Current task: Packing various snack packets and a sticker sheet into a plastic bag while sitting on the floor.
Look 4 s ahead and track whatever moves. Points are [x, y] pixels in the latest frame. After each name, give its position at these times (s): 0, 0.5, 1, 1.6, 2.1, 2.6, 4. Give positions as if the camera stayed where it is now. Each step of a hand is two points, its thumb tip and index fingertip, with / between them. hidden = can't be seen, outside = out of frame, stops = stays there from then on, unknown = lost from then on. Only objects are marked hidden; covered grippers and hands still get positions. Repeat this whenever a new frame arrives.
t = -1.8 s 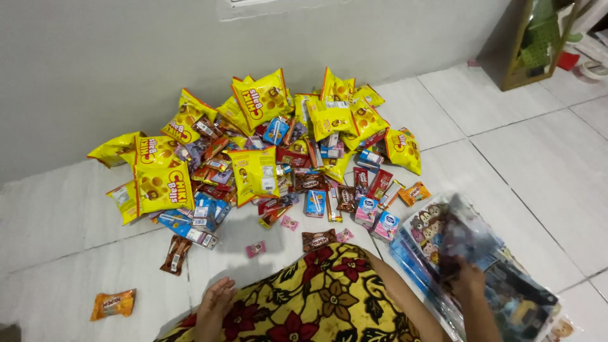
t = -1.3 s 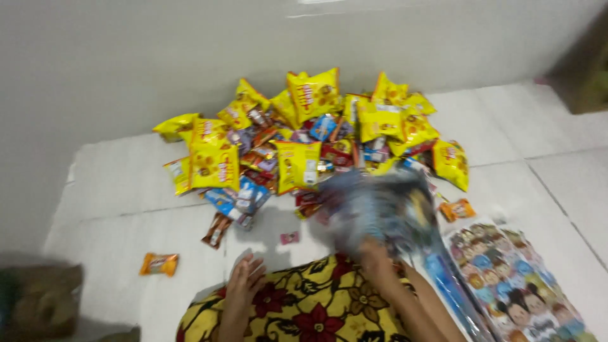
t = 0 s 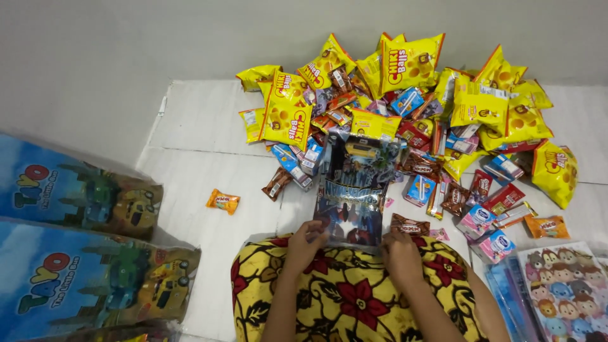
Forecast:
pink and blue milk carton: [495, 247] [495, 247] [495, 247] [495, 247] [476, 251] [347, 249] [359, 231]
brown chocolate snack packet: [410, 226] [410, 226] [410, 226] [410, 226] [410, 226] [410, 226] [399, 221]
left hand: [328, 232]/[323, 225] [323, 237]/[326, 237] [315, 244]/[324, 246] [323, 250]/[341, 234] [325, 246]/[339, 228] [328, 246]/[338, 225] [319, 245]/[331, 226]
right hand: [385, 248]/[383, 248] [386, 250]/[384, 251] [392, 243]/[388, 243] [487, 243]/[516, 227] [465, 257]/[478, 243] [361, 259]/[351, 237] [399, 224]/[397, 224]

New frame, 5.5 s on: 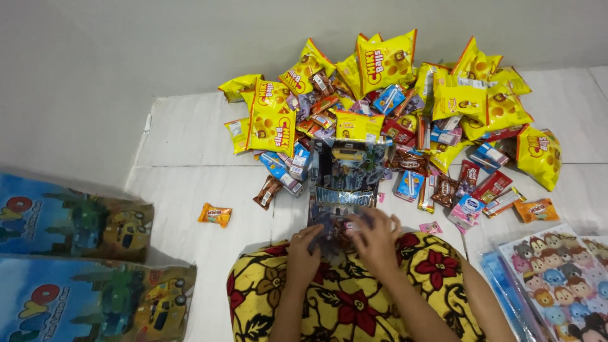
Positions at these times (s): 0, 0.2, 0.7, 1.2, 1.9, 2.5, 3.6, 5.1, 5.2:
gold-edged wafer bar: [427, 191] [427, 191] [427, 191] [427, 194] [347, 236] [332, 232] stops
red snack packet: [491, 187] [491, 187] [491, 187] [491, 187] [491, 187] [491, 187] [491, 187] hidden [478, 192]
right hand: [350, 230]/[347, 215] [399, 208]/[413, 203] [403, 212]/[419, 203] [431, 218]/[423, 208] [363, 231]/[356, 227] [349, 231]/[348, 215] [441, 209]/[456, 193] [479, 214]/[486, 205] [486, 205]/[493, 209]

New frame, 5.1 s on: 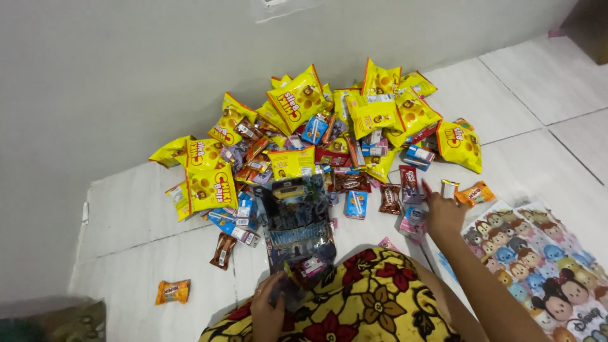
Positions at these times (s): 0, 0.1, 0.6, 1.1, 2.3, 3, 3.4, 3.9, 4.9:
red snack packet: hidden [422, 195] [311, 270] [281, 287] [286, 280] [285, 280] [287, 283] [289, 285] hidden
brown chocolate snack packet: [390, 199] [390, 199] [390, 199] [390, 199] [390, 199] [388, 195] [389, 205] [390, 219] [390, 219]
right hand: [430, 215]/[434, 204] [431, 206]/[438, 208] [328, 258]/[330, 262] [296, 282]/[290, 271] [415, 225]/[417, 200] [384, 205]/[387, 183] [377, 189]/[377, 181] [394, 193]/[392, 183] [289, 288]/[282, 284]

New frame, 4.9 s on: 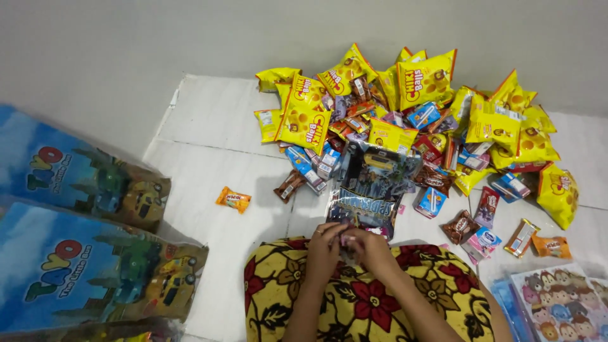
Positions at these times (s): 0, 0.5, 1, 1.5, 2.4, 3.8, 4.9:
Spider-Man plastic bag: [369, 195] [366, 194] [369, 198] [361, 204] [354, 203] [390, 214] [355, 183]
red snack packet: hidden hidden [342, 239] [339, 234] [333, 226] hidden hidden
left hand: [336, 236]/[346, 225] [339, 236]/[342, 222] [332, 244]/[336, 231] [317, 230]/[319, 234] [318, 227]/[315, 233] [339, 185]/[334, 188] [355, 228]/[330, 216]
right hand: [348, 242]/[341, 236] [375, 240]/[368, 228] [386, 244]/[385, 239] [396, 236]/[396, 232] [385, 234]/[384, 233] [453, 195]/[455, 194] [370, 240]/[383, 215]

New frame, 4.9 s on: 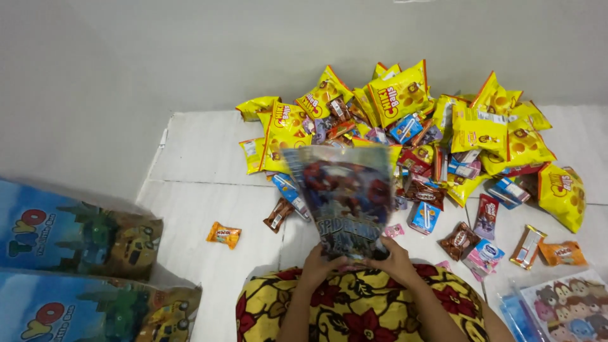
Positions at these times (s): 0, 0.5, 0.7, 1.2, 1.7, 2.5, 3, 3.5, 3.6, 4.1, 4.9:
Spider-Man plastic bag: [344, 204] [313, 202] [313, 197] [316, 226] [337, 213] [322, 213] [322, 225] [347, 227] [354, 220] [335, 215] [331, 204]
left hand: [345, 254]/[323, 241] [320, 249]/[320, 248] [333, 257]/[327, 238] [343, 261]/[313, 261] [349, 270]/[321, 260] [330, 257]/[329, 242] [330, 256]/[311, 271] [322, 252]/[319, 240] [325, 252]/[323, 249] [344, 279]/[322, 250] [295, 242]/[293, 239]
right hand: [366, 262]/[378, 234] [362, 257]/[383, 227] [355, 253]/[366, 245] [372, 251]/[370, 240] [383, 267]/[375, 252] [370, 273]/[383, 243] [374, 276]/[383, 244] [383, 280]/[397, 255] [382, 276]/[398, 252] [375, 279]/[373, 256] [349, 250]/[352, 232]

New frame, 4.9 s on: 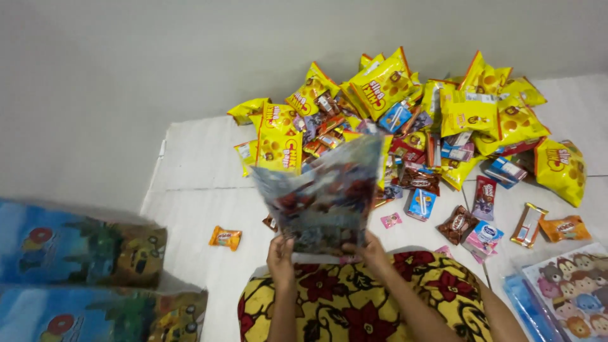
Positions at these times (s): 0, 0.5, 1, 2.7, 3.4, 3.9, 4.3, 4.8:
Spider-Man plastic bag: [321, 199] [329, 213] [353, 219] [336, 222] [336, 222] [336, 223] [337, 230] [335, 230]
yellow Chiki Balls bag: [383, 160] [383, 160] [383, 160] hidden hidden [491, 180] [367, 145] [365, 184]
left hand: [290, 240]/[289, 237] [303, 249]/[302, 251] [302, 242]/[306, 242] unknown
right hand: [342, 243]/[345, 225] [355, 246]/[358, 232] [398, 221]/[402, 220] unknown

